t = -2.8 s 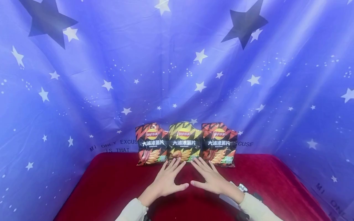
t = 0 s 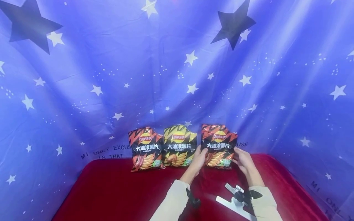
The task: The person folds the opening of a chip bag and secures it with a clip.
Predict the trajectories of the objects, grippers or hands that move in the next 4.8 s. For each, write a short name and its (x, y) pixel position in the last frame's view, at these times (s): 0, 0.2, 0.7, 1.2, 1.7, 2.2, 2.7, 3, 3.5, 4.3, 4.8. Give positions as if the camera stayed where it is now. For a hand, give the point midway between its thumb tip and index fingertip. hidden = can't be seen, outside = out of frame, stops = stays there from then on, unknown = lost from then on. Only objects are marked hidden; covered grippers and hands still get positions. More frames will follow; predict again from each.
red and black Lay's chip bag: (219, 147) (219, 145) (212, 134) (190, 137) (180, 155) (178, 162) (178, 165) stops
left hand: (209, 146) (211, 146) (201, 136) (177, 140) (167, 161) (164, 168) (165, 166) (164, 156) (167, 139) (180, 144) (179, 145)
right hand: (239, 148) (240, 146) (233, 136) (211, 138) (201, 156) (199, 163) (199, 167) (198, 166) (198, 157) stops

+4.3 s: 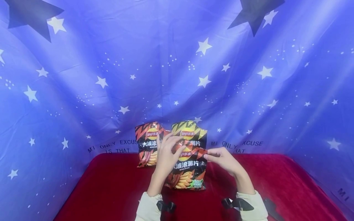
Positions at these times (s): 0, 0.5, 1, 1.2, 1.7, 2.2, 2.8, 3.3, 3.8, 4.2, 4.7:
red and black Lay's chip bag: (186, 165) (186, 165) (185, 165) (185, 165) (185, 165) (185, 171) stops
left hand: (189, 142) (188, 143) (186, 142) (186, 142) (185, 142) (184, 144) (183, 145) (182, 145) (180, 146) (179, 147) (178, 148)

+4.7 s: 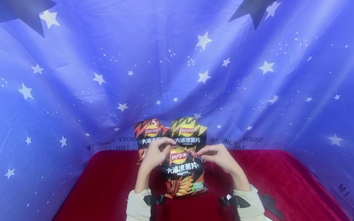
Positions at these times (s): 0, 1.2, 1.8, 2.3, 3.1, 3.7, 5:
left hand: (177, 146) (181, 147) (182, 148) (182, 149) (186, 151) (185, 149) (182, 145)

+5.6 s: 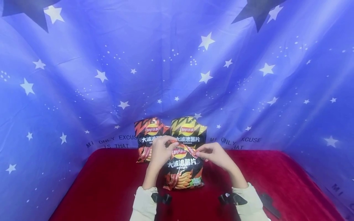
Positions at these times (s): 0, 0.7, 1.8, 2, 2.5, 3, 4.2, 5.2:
white bag clip: hidden (246, 207) (246, 207) (242, 204) (242, 205) (234, 187) (208, 141) (206, 140)
right hand: (200, 154) (225, 173) (251, 199) (248, 197) (247, 202) (238, 185) (216, 138) (215, 136)

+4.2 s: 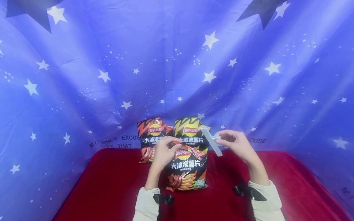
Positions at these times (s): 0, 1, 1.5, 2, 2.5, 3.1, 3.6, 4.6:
white bag clip: (212, 142) (210, 141) (211, 144) (207, 147) (201, 146) (199, 149) (197, 151) (197, 153)
right hand: (220, 139) (218, 137) (219, 140) (215, 140) (210, 140) (206, 143) (204, 144) (202, 147)

